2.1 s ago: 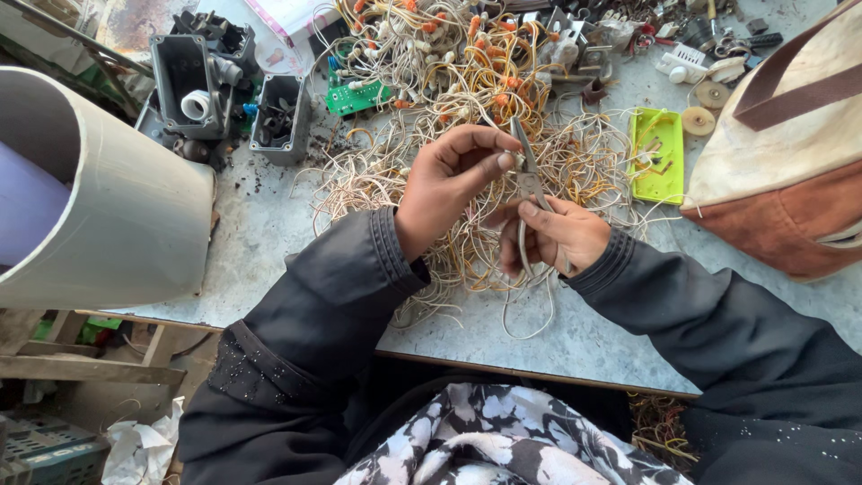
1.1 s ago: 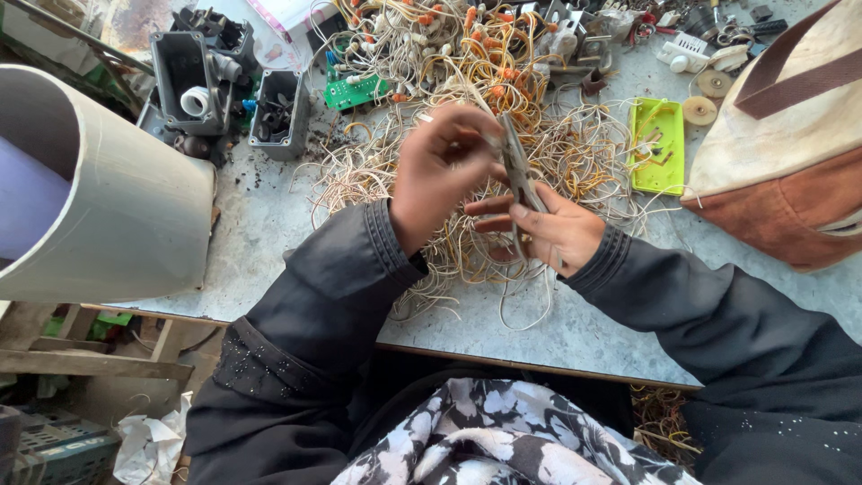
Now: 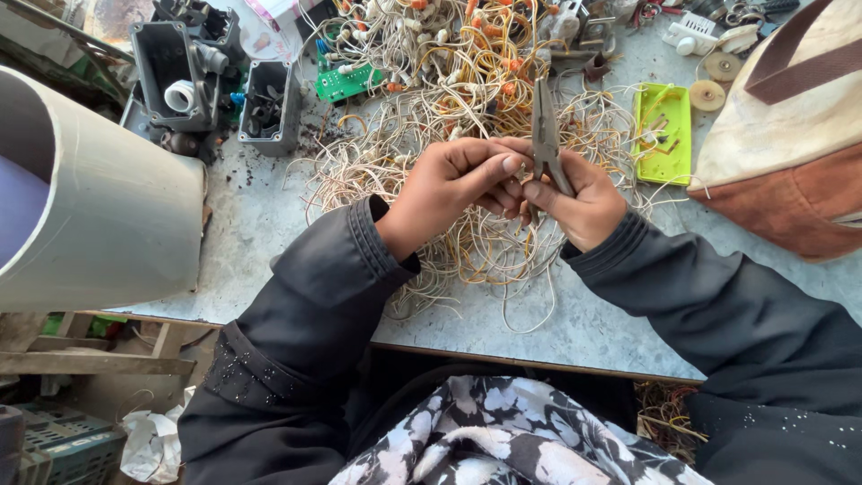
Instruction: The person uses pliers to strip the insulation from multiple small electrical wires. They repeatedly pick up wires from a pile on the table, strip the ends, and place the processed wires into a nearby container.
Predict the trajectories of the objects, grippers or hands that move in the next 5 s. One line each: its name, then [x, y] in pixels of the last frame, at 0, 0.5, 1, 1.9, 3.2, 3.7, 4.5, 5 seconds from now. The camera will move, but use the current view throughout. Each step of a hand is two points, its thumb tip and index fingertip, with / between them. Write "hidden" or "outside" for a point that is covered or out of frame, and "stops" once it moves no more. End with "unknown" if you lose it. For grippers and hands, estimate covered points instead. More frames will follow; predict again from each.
metal needle-nose pliers: [545, 145] [548, 140] [524, 173] [537, 153] [566, 143] [563, 142] [577, 147] [575, 145]
thin wire with white connector: [523, 167] [521, 161] [388, 100] hidden hidden hidden hidden hidden
thin wire with white connector: hidden hidden hidden hidden [433, 95] [395, 53] [432, 77] [458, 68]
left hand: [506, 159]/[528, 162] [508, 172]/[514, 162] [356, 65]/[375, 54] [189, 156]/[130, 133] [426, 103]/[427, 92] [382, 49]/[394, 42] [453, 79]/[424, 61] [453, 82]/[453, 49]
right hand: [526, 188]/[509, 145] [529, 171]/[528, 163] [511, 200]/[514, 196] [513, 167]/[521, 167] [543, 162]/[534, 147] [541, 159]/[531, 144] [554, 160]/[543, 139] [554, 161]/[542, 139]

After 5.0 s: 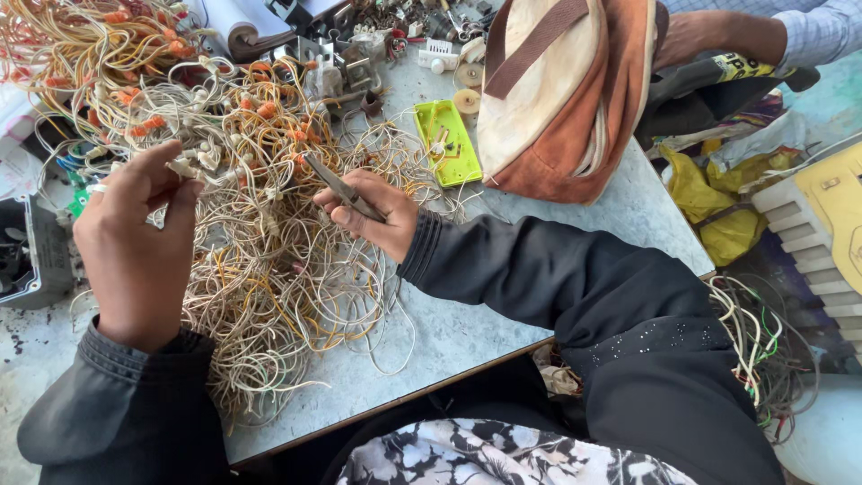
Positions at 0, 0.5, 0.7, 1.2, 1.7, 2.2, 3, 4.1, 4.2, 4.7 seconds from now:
metal needle-nose pliers: [349, 195] [352, 194] [350, 191] [348, 208] [353, 231] [337, 256] [337, 242] stops
thin wire with white connector: [189, 168] [153, 166] [216, 182] [244, 182] [217, 181] [232, 193] [311, 221] stops
left hand: [190, 182]/[172, 154] [159, 166]/[148, 163] [209, 201]/[218, 183] [229, 200]/[235, 186] [218, 202]/[215, 155] [230, 200]/[233, 180] [308, 240]/[302, 222] [312, 248]/[303, 229] stops
right hand: [335, 216]/[319, 200] [336, 214]/[321, 198] [339, 211]/[326, 198] [338, 233]/[314, 210] [345, 246]/[317, 239] [335, 272]/[304, 272] [336, 254]/[318, 258] [339, 258]/[316, 258] [338, 258]/[316, 256] [342, 258]/[325, 258]

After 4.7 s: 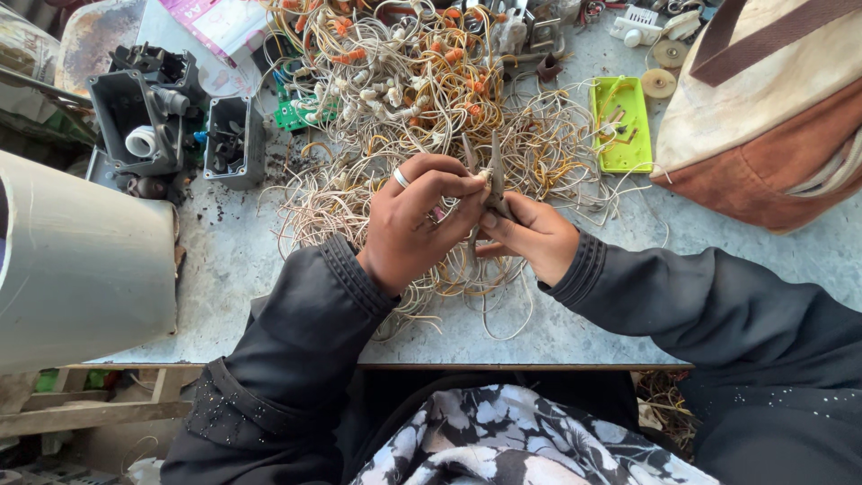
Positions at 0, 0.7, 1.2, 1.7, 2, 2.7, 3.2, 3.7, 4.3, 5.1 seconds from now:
metal needle-nose pliers: [493, 199] [502, 193] [499, 205] [508, 211] [509, 206] [501, 197] [502, 202] [511, 197] [536, 167] [532, 162]
thin wire with white connector: [483, 178] [490, 191] [487, 196] [501, 205] [500, 202] [485, 176] [493, 186] [495, 187] [455, 160] [486, 187]
left hand: [480, 197]/[474, 184] [487, 208]/[487, 184] [488, 220]/[482, 207] [491, 237]/[495, 224] [491, 232]/[498, 218] [471, 185]/[468, 168] [479, 197]/[481, 184] [478, 196]/[475, 186] [450, 164]/[460, 148] [478, 200]/[490, 172]
right hand: [492, 216]/[474, 210] [489, 220]/[480, 222] [484, 255]/[472, 244] [484, 255]/[485, 255] [484, 247]/[488, 252] [489, 219]/[470, 210] [490, 222]/[468, 225] [485, 230]/[490, 239] [501, 190]/[492, 185] [493, 198]/[504, 189]

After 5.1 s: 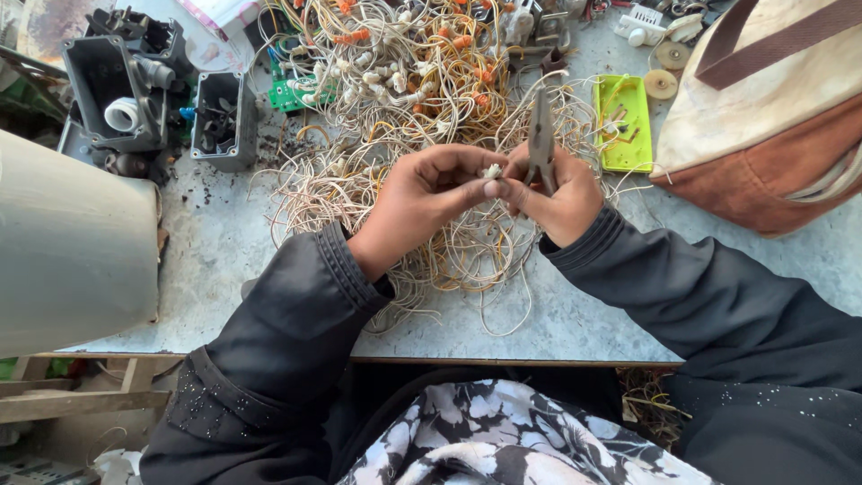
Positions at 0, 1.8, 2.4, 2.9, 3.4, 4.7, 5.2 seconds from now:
metal needle-nose pliers: [540, 151] [566, 179] [564, 166] [555, 171] [539, 188] [542, 166] [503, 167]
right hand: [498, 186]/[509, 177] [528, 188]/[508, 190] [529, 174]/[513, 180] [521, 181]/[508, 180] [502, 203]/[493, 182] [502, 187]/[523, 182] [494, 207]/[492, 175]

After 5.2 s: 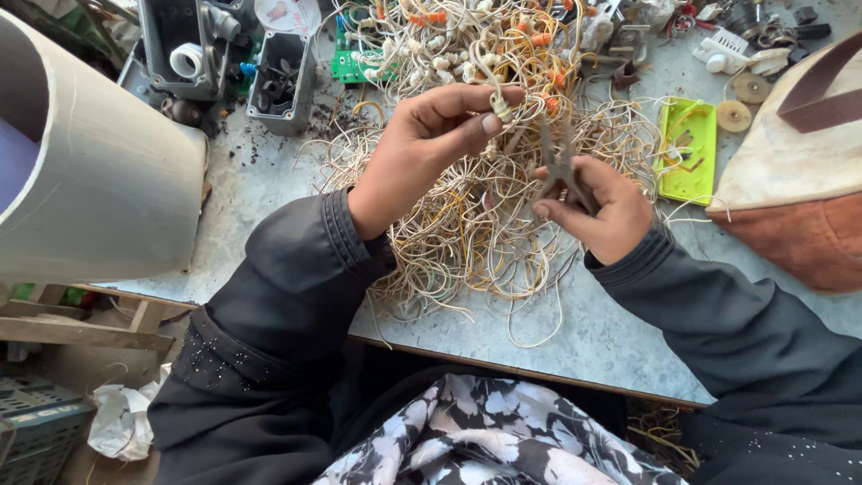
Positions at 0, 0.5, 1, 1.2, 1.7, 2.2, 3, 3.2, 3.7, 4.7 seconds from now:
metal needle-nose pliers: [560, 170] [568, 148] [561, 155] [547, 157] [551, 154] [557, 164] [567, 164] [578, 170] [570, 171] [557, 175]
thin wire with white connector: [501, 108] [488, 96] [512, 114] [525, 127] [533, 146] [537, 153] [544, 155] [550, 158] [553, 167] [543, 173]
left hand: [491, 121]/[510, 92] [483, 106]/[487, 85] [502, 129]/[517, 92] [510, 142]/[520, 120] [518, 156]/[530, 141] [519, 163]/[535, 145] [527, 168]/[535, 145] [530, 170]/[534, 149] [532, 177]/[539, 162] [539, 184]/[533, 165]
right hand: [543, 208]/[547, 177] [577, 180]/[569, 167] [576, 194]/[563, 182] [563, 205]/[549, 182] [566, 200]/[554, 182] [560, 197]/[543, 184] [553, 208]/[548, 191] [558, 208]/[562, 179] [558, 197]/[552, 203] [534, 208]/[532, 195]

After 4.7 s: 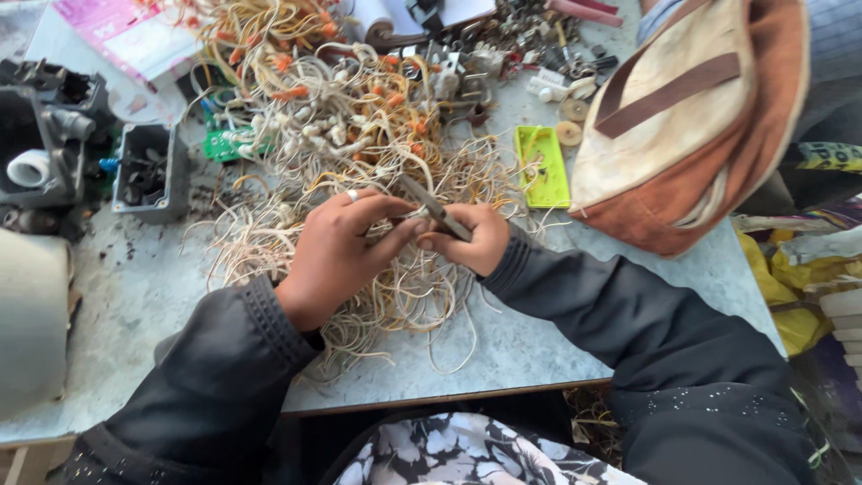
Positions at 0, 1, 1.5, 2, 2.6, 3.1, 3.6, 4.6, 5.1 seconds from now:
metal needle-nose pliers: [438, 213] [439, 198] [451, 196] [452, 195] [445, 189] [439, 198] [455, 195] [435, 200] [432, 197]
thin wire with white connector: [422, 214] [384, 174] [428, 224] [426, 223] [428, 212] [414, 224] [430, 223] [427, 218] [426, 214]
left hand: [416, 226]/[407, 210] [380, 193]/[377, 184] [410, 230]/[418, 211] [422, 240]/[422, 219] [403, 225]/[419, 211] [400, 218]/[398, 210] [416, 251]/[399, 237] [249, 27]/[232, 28] [283, 28]/outside
right hand: [425, 246]/[421, 234] [436, 222]/[427, 226] [432, 240]/[432, 214] [436, 224]/[433, 213] [431, 226]/[440, 199] [427, 238]/[434, 213] [442, 223]/[444, 208] [428, 229]/[429, 206] [427, 226]/[428, 204]

